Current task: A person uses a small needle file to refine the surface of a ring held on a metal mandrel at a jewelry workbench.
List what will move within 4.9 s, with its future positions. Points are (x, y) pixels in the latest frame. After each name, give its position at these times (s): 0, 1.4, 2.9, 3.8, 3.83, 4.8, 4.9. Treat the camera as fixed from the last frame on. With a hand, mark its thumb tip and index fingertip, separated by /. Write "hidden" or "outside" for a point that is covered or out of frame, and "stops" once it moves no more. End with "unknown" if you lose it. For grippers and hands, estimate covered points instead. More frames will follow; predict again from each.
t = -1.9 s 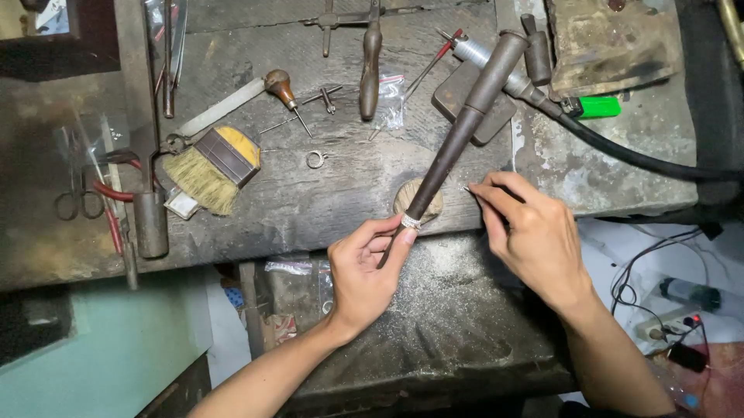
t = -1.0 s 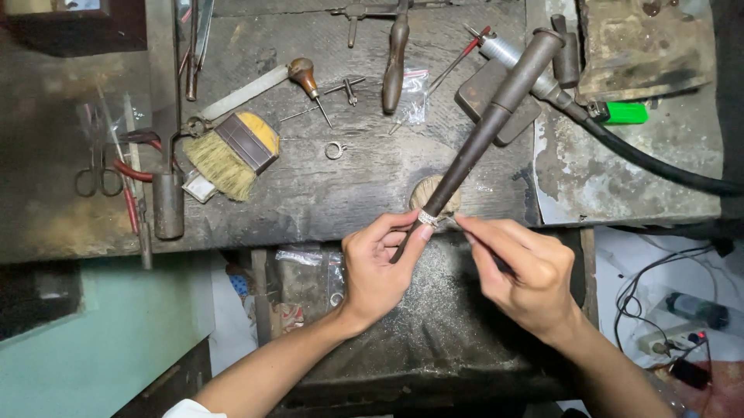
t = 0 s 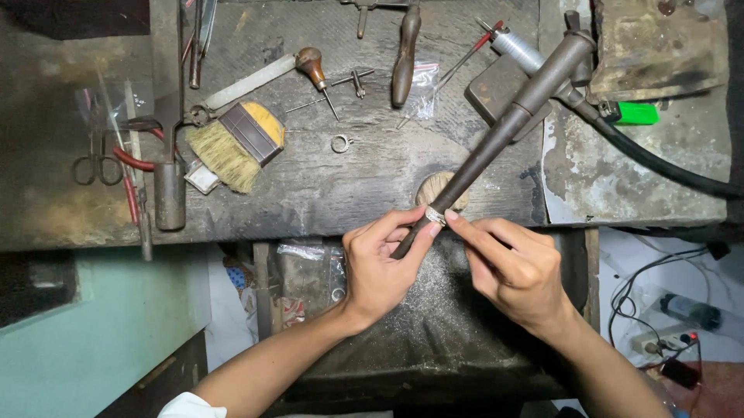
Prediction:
small needle file with red handle: (482, 245) (488, 241) (540, 205) (549, 199) (548, 200) (540, 204) (541, 204)
right hand: (467, 231)/(448, 226) (482, 245)/(451, 214) (523, 214)/(511, 186) (529, 208)/(516, 184) (528, 209)/(515, 185) (523, 206)/(506, 194) (521, 204)/(505, 192)

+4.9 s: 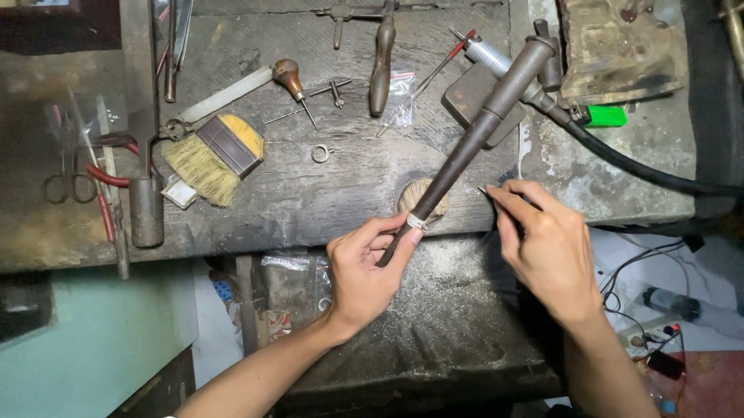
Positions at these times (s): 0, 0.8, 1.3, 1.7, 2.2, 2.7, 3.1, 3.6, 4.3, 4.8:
small needle file with red handle: (520, 207) (471, 242) (467, 243) (466, 246) (545, 193) (551, 128) (523, 207) (518, 209) (473, 245) (467, 243)
right hand: (500, 208)/(485, 197) (457, 250)/(434, 221) (452, 247)/(427, 220) (459, 256)/(426, 219) (526, 176)/(515, 154) (533, 146)/(516, 110) (502, 215)/(482, 200) (503, 217)/(483, 204) (468, 252)/(447, 225) (451, 253)/(427, 221)

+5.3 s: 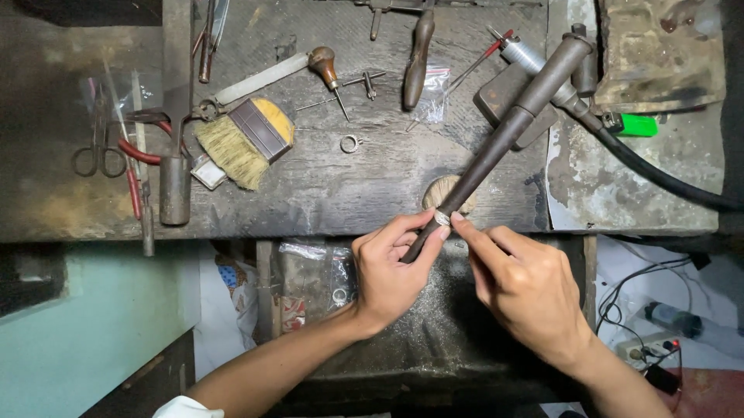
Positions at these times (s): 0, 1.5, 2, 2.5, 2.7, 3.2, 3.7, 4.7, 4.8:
small needle file with red handle: (494, 242) (486, 251) (480, 256) (482, 252) (494, 247) (575, 177) (590, 141) (536, 219) (536, 218)
right hand: (476, 253)/(454, 217) (471, 263)/(455, 217) (465, 272)/(454, 217) (473, 269)/(457, 214) (478, 263)/(462, 217) (554, 186)/(540, 154) (566, 159)/(549, 124) (519, 214)/(505, 199) (520, 216)/(504, 203)

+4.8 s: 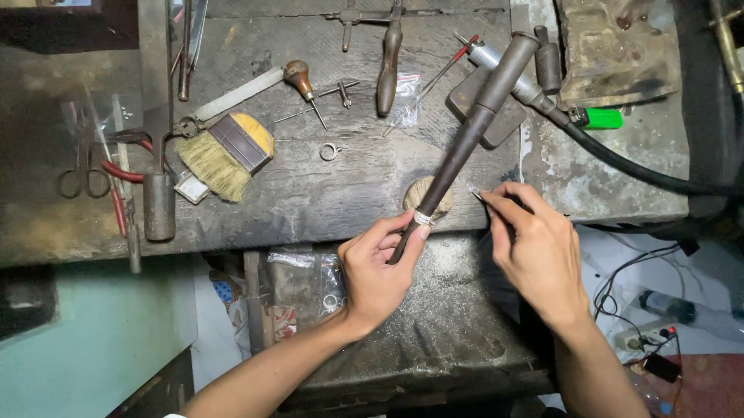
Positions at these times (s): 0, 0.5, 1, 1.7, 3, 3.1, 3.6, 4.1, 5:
small needle file with red handle: (511, 212) (510, 210) (510, 210) (509, 210) (467, 242) (466, 242) (465, 243) (462, 245) (518, 226)
right hand: (496, 211)/(480, 199) (493, 206)/(480, 198) (492, 203)/(480, 197) (492, 207)/(479, 199) (449, 247)/(433, 216) (449, 247)/(433, 216) (448, 252)/(433, 216) (449, 267)/(436, 215) (507, 226)/(491, 205)

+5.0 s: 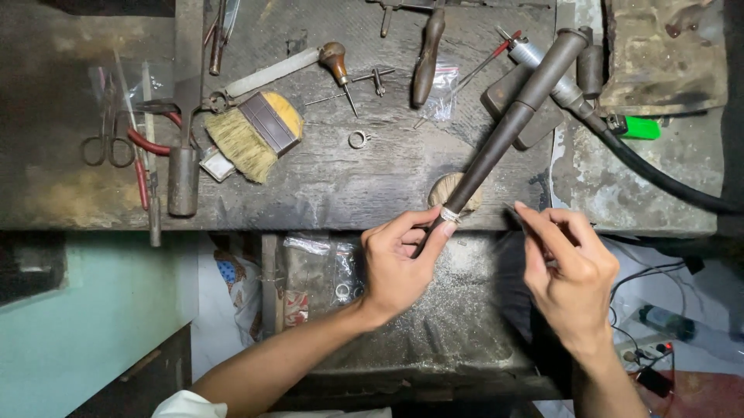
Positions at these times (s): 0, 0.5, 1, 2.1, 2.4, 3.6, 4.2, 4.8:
small needle file with red handle: (551, 230) (557, 213) (550, 201) hidden hidden (550, 198) stops
graver with round wooden handle: (338, 75) hidden hidden (339, 72) (322, 65) (498, 249) stops
right hand: (535, 229)/(521, 207) (545, 216)/(524, 200) (536, 203)/(515, 200) (389, 75)/(367, 82) (339, 83)/(344, 83) (486, 230)/(476, 213) (478, 232)/(466, 219) (476, 231)/(467, 218)

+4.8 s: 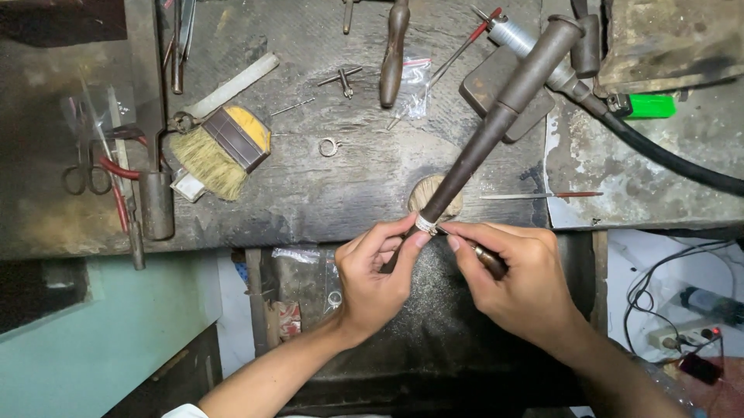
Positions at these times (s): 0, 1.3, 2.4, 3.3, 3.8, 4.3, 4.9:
tapered metal ring mandrel: (484, 140) (488, 150) (490, 153) (490, 153) (490, 152) (489, 152) (495, 158)
right hand: (451, 242)/(441, 228) (448, 241)/(435, 233) (449, 247)/(443, 253) (448, 239)/(452, 250) (451, 249)/(450, 256) (458, 247)/(443, 247) (452, 246)/(435, 242)

